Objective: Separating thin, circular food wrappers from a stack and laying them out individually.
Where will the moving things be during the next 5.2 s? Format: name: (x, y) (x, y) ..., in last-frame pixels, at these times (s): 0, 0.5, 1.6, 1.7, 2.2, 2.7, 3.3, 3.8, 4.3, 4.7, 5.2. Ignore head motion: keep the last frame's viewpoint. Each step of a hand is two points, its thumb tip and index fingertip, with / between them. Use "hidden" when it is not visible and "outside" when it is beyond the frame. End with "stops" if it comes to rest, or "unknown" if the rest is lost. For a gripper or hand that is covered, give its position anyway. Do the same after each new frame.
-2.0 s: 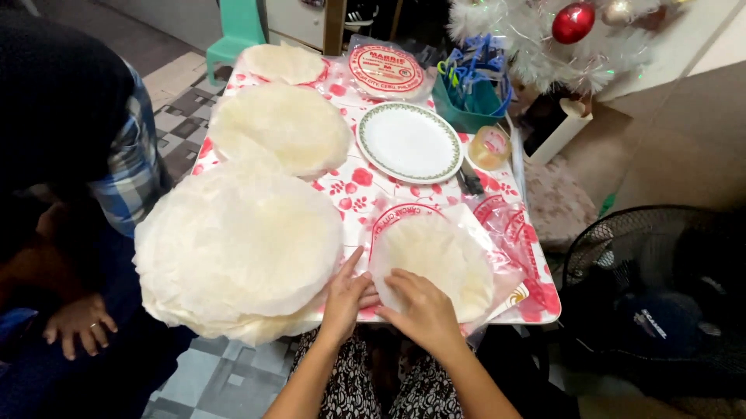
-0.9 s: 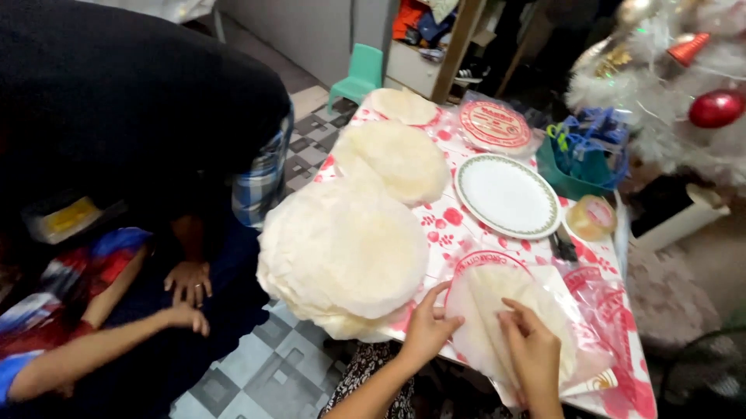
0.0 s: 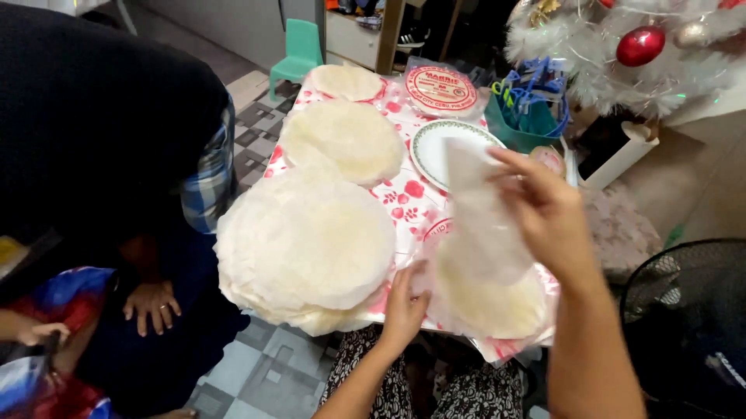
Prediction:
thin round translucent wrapper: (484, 212) (324, 275) (330, 305) (337, 318) (479, 300) (359, 235) (314, 245) stops
thin round translucent wrapper: hidden hidden (318, 231) (319, 236) (333, 245) hidden hidden hidden hidden hidden hidden
thin round translucent wrapper: (492, 291) (492, 291) (492, 291) (492, 291) (492, 291) (492, 291) (492, 291) (496, 272) (496, 275) (494, 276) (487, 274)
left hand: (426, 292)/(425, 262) (433, 290)/(432, 266) (287, 225)/(289, 197) (277, 235)/(281, 210) (305, 222)/(318, 199) (242, 258)/(210, 237) (342, 284)/(333, 264) (448, 297)/(437, 270) (440, 298)/(433, 261) (443, 295)/(433, 258) (446, 290)/(431, 254)
right hand: (505, 187)/(491, 152) (396, 211)/(398, 180) (382, 305)/(380, 277) (396, 307)/(379, 291) (539, 288)/(523, 270) (406, 206)/(386, 178) (481, 265)/(471, 246) (462, 299)/(461, 286) (458, 298)/(460, 290) (470, 283)/(471, 280) (491, 276)/(497, 277)

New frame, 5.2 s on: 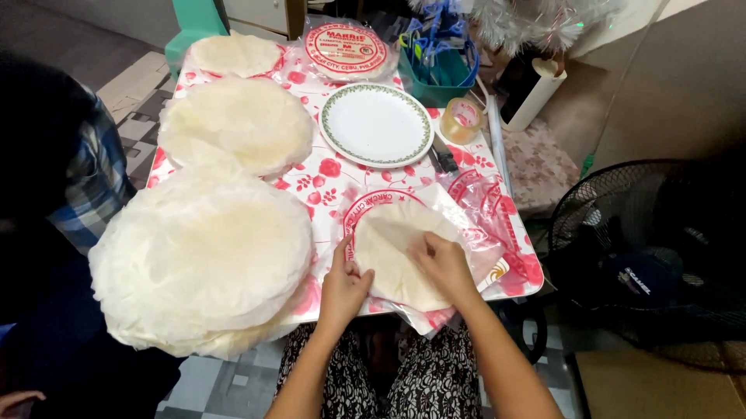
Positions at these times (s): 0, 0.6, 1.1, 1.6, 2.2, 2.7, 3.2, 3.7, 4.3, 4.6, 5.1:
thin round translucent wrapper: (410, 247) (440, 212) (499, 158) (228, 201) (218, 236) (218, 236) (218, 236) (218, 236) (218, 236) hidden hidden
thin round translucent wrapper: hidden (395, 263) (395, 263) (395, 263) (399, 250) (404, 248) (407, 248) (433, 225) (383, 90) (222, 237) (215, 238)
left hand: (368, 275)/(348, 239) (362, 270)/(343, 237) (359, 271)/(341, 235) (354, 268)/(343, 242) (345, 265)/(342, 237) (356, 273)/(349, 235) (354, 271)/(347, 236) (362, 274)/(339, 234) (363, 270)/(352, 230) (345, 264)/(331, 230) (339, 260)/(317, 235)
right hand: (412, 250)/(419, 249) (456, 207)/(458, 196) (511, 156)/(514, 144) (241, 241)/(214, 226) (365, 289)/(361, 271) (372, 271)/(372, 266) (391, 276)/(389, 269) (454, 215)/(459, 208) (381, 155)/(366, 137) (195, 314)/(186, 265) (349, 281)/(358, 260)

